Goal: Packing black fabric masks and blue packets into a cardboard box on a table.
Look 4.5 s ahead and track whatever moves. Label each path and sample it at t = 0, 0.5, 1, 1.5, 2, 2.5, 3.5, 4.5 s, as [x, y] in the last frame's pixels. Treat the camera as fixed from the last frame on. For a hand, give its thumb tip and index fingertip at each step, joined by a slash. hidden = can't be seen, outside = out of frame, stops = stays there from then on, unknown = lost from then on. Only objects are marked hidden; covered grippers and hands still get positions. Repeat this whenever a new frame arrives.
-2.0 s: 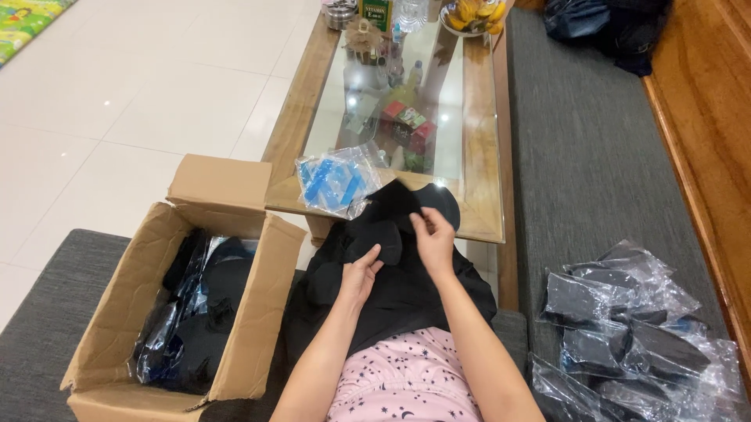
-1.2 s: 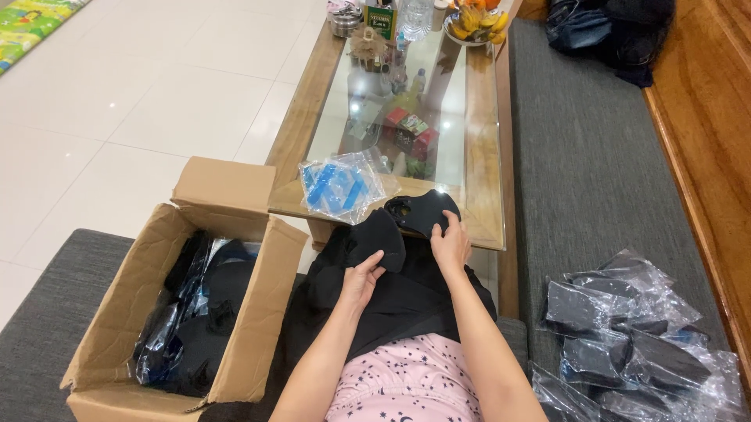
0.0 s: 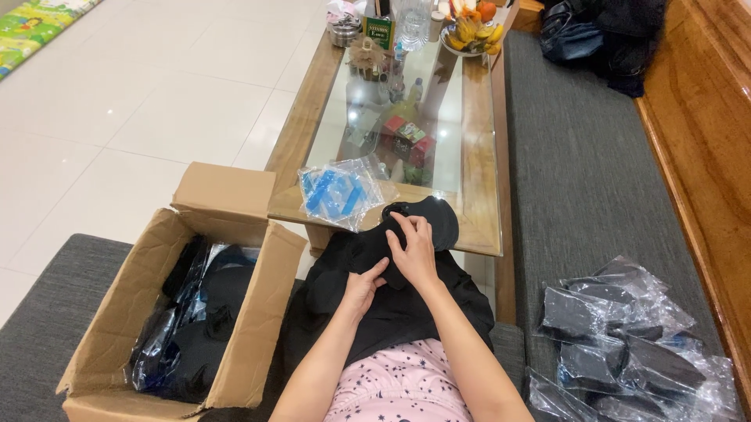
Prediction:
black fabric mask: hidden hidden hidden [388, 237] [423, 215] [425, 220] [423, 220] hidden
right hand: [389, 232]/[392, 214] [385, 235]/[389, 233] [388, 254]/[390, 245] [394, 256]/[395, 249] [429, 234]/[433, 230] [440, 232]/[455, 222] [427, 231]/[438, 213] [387, 252]/[388, 247]

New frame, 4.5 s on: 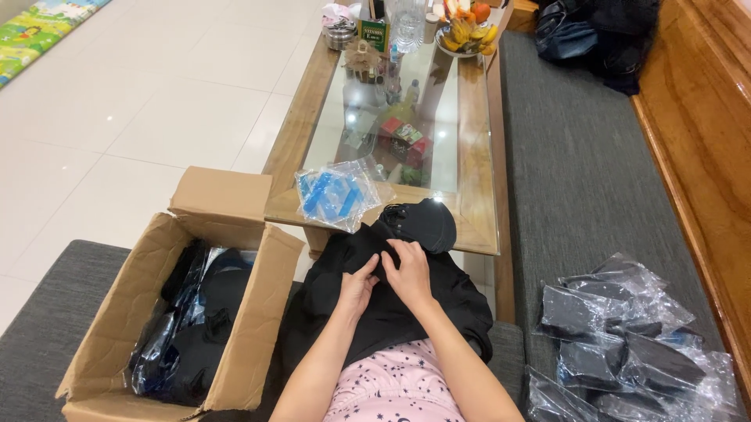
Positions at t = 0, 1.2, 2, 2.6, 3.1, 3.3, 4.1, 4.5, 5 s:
black fabric mask: hidden hidden hidden hidden hidden hidden hidden [385, 233] [398, 214]
right hand: [384, 250]/[385, 245] [441, 226]/[444, 222] [439, 229]/[450, 221] [398, 254]/[403, 234] [390, 232]/[395, 212] [390, 231]/[388, 218] [387, 254]/[390, 243] [390, 253]/[391, 247] [414, 233]/[417, 227]

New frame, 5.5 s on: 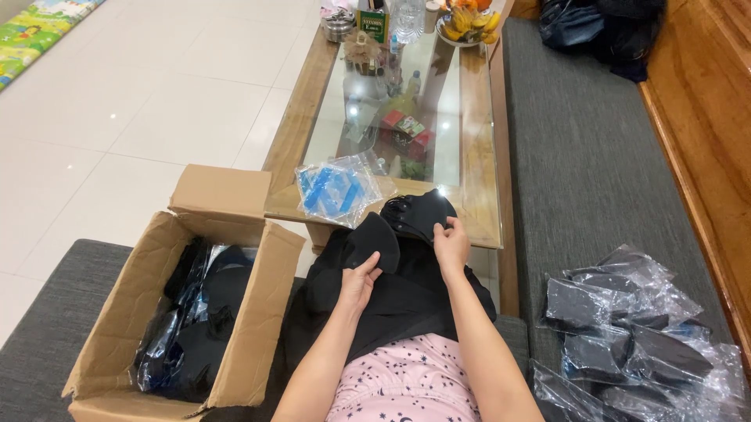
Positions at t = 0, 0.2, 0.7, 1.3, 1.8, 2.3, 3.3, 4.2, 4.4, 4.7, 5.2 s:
black fabric mask: hidden hidden hidden hidden hidden [384, 232] [391, 215] [419, 209] [418, 210] hidden hidden
right hand: [438, 226]/[444, 221] [440, 226]/[449, 214] [438, 224]/[443, 215] [391, 257]/[398, 234] [394, 255]/[400, 226] [392, 253]/[393, 247] [409, 228]/[411, 222] [435, 224]/[443, 214] [435, 224]/[442, 214] [425, 223]/[435, 208] [391, 248]/[394, 226]

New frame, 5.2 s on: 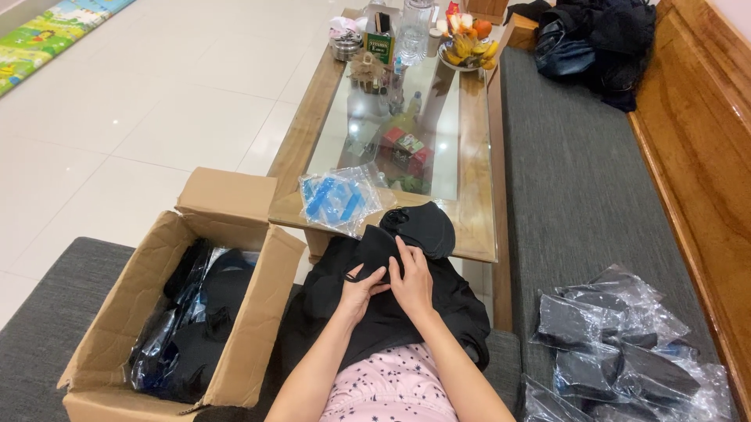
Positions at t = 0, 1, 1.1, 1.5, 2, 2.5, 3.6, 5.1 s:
black fabric mask: hidden [385, 244] [385, 244] [422, 221] [421, 224] [419, 224] hidden hidden
right hand: [392, 260]/[396, 238] [400, 254]/[399, 249] [405, 247]/[406, 242] [432, 237]/[433, 236] [436, 242]/[444, 233] [435, 242]/[442, 233] [387, 267]/[387, 261] [423, 237]/[456, 225]

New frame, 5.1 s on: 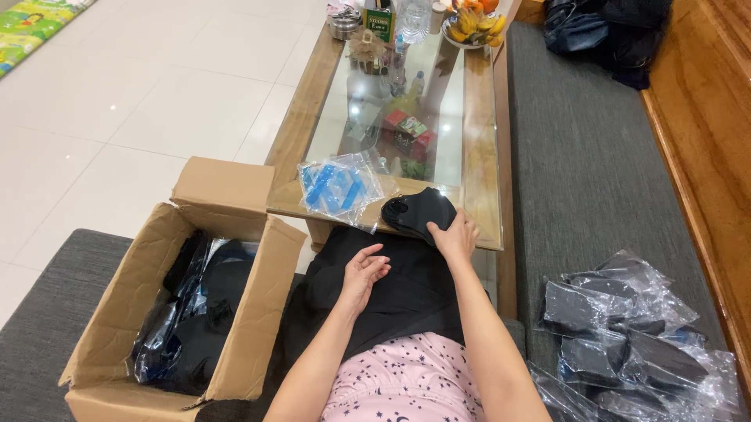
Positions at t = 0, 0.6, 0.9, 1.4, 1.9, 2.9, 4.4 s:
stack of black fabric masks: [420, 212] [422, 211] [427, 204] [423, 211] [425, 212] [428, 216] [401, 243]
left hand: [384, 259]/[381, 245] [403, 223]/[395, 194] [411, 212]/[417, 171] [414, 222]/[421, 193] [410, 219]/[425, 194] [407, 223]/[431, 194] [406, 228]/[396, 219]
right hand: [427, 222]/[460, 209] [420, 226]/[444, 214] [422, 217]/[439, 202] [424, 224]/[435, 205] [427, 225]/[435, 207] [432, 223]/[443, 205] [402, 251]/[412, 233]

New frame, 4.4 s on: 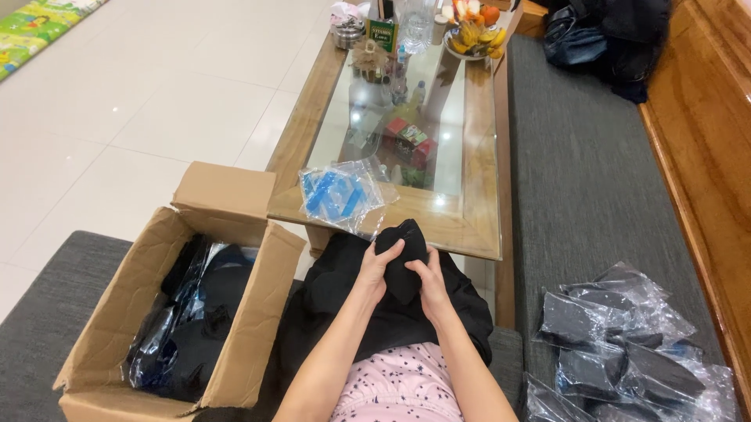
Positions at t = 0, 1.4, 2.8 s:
stack of black fabric masks: [402, 256] [413, 257] [409, 239]
clear plastic packet with blue print: [344, 193] [348, 191] [393, 215]
left hand: [407, 240]/[397, 231] [356, 209]/[356, 209] [383, 233]/[393, 224]
right hand: [404, 263]/[413, 245] [416, 261]/[422, 245] [404, 236]/[431, 229]

